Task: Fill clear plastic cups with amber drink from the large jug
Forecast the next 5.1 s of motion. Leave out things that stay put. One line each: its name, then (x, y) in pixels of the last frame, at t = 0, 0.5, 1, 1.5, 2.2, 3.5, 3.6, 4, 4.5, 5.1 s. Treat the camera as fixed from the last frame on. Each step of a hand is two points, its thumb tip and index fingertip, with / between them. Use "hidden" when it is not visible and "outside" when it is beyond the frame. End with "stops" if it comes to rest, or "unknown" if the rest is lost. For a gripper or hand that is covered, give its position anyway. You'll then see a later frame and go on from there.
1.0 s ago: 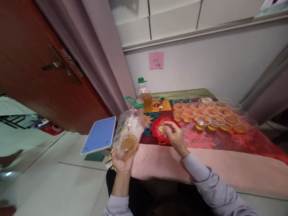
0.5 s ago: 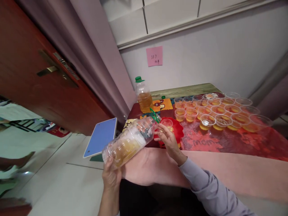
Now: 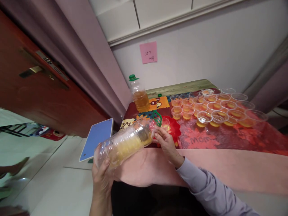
large open clear jug with green handle: (127, 143) (127, 142) (127, 141) (126, 141) (126, 140) (124, 140) (124, 140) (124, 140) (124, 141) (128, 130)
left hand: (110, 156)/(101, 144) (111, 151)/(101, 141) (112, 148)/(101, 138) (112, 147)/(100, 138) (112, 146)/(101, 136) (110, 146)/(100, 137) (110, 146)/(100, 137) (109, 147)/(99, 138) (109, 147)/(99, 138) (115, 150)/(121, 141)
right hand: (155, 134)/(154, 128) (156, 132)/(154, 131) (156, 131)/(152, 128) (156, 132)/(152, 129) (156, 132)/(152, 127) (153, 135)/(151, 126) (153, 135)/(151, 127) (153, 135)/(151, 127) (153, 135)/(151, 127) (168, 128)/(163, 133)

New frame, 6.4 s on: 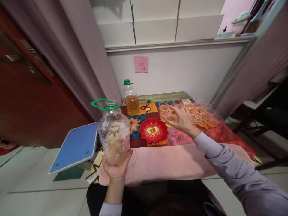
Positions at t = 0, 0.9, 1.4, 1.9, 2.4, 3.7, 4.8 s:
large open clear jug with green handle: (114, 134) (114, 133) (115, 134) (116, 134) (115, 134) (114, 135) (121, 137)
clear plastic cup: (171, 118) (176, 123) stops
clear plastic cup: hidden hidden (133, 126) (152, 125) (152, 126) (152, 125) (154, 124)
left hand: (104, 155)/(113, 143) (103, 157)/(113, 144) (104, 156)/(115, 145) (104, 156)/(117, 144) (104, 157)/(115, 144) (103, 157)/(114, 145) (102, 149)/(93, 139)
right hand: (167, 120)/(169, 108) (172, 121)/(177, 112) (134, 129)/(132, 125) (155, 127)/(155, 128) (159, 134)/(159, 128) (154, 127)/(153, 126) (147, 131)/(145, 130)

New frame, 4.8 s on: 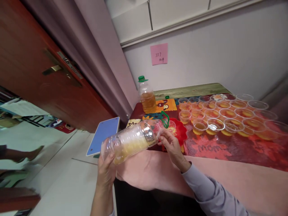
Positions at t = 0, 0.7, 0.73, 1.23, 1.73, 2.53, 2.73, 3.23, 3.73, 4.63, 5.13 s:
left hand: (113, 152)/(109, 139) (115, 148)/(116, 142) (115, 149)/(114, 141) (116, 151)/(113, 139) (115, 152)/(115, 142) (114, 150)/(107, 139) (115, 148)/(107, 138) (120, 143)/(110, 132) (119, 143)/(108, 132) (118, 141)/(107, 130) (118, 140)/(107, 130)
right hand: (160, 137)/(158, 135) (163, 135)/(159, 128) stops

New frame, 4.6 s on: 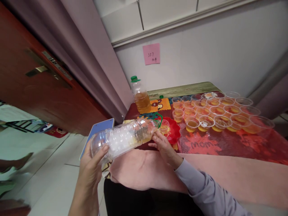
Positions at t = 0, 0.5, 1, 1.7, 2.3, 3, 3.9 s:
large open clear jug with green handle: (124, 139) (123, 137) (123, 137) (123, 137) (125, 137) (125, 135) (126, 132)
left hand: (110, 143)/(99, 133) (110, 142)/(98, 132) (110, 141)/(98, 131) (110, 141)/(99, 129) (111, 143)/(103, 136) (112, 137)/(103, 128) (113, 134)/(104, 123)

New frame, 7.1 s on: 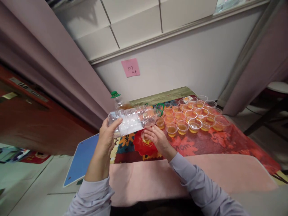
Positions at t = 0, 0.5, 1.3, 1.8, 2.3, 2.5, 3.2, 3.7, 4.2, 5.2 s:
large open clear jug with green handle: (133, 120) (147, 112) (130, 127) (112, 135) (106, 137) (108, 138) (110, 136) (111, 135) (111, 137) (103, 140)
clear plastic cup: (147, 137) (147, 137) (147, 137) (147, 137) (147, 137) (147, 137) (150, 136) (187, 141) (190, 137) (182, 141)
right hand: (151, 128)/(151, 126) (158, 126)/(156, 126) (137, 143)/(141, 123) (118, 150)/(125, 130) (115, 152)/(124, 131) (126, 146)/(131, 128) (148, 140)/(150, 128) (183, 143)/(189, 133) (186, 139)/(194, 131) (180, 143)/(184, 135)

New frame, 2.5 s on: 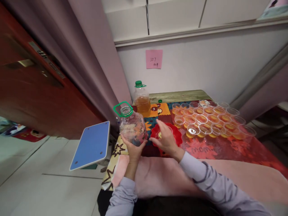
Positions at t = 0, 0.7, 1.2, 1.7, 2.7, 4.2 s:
clear plastic cup: (169, 133) (176, 132) (213, 143) (215, 139) (224, 142) (231, 147)
left hand: (146, 140)/(122, 133) (147, 140)/(124, 130) (147, 139)/(122, 130) (147, 140)/(123, 131) (147, 153)/(134, 146) (161, 124)/(160, 102)
right hand: (150, 138)/(155, 120) (172, 136)/(173, 124) (207, 144)/(212, 135) (208, 141)/(215, 134) (212, 143)/(214, 136) (188, 118)/(193, 99)

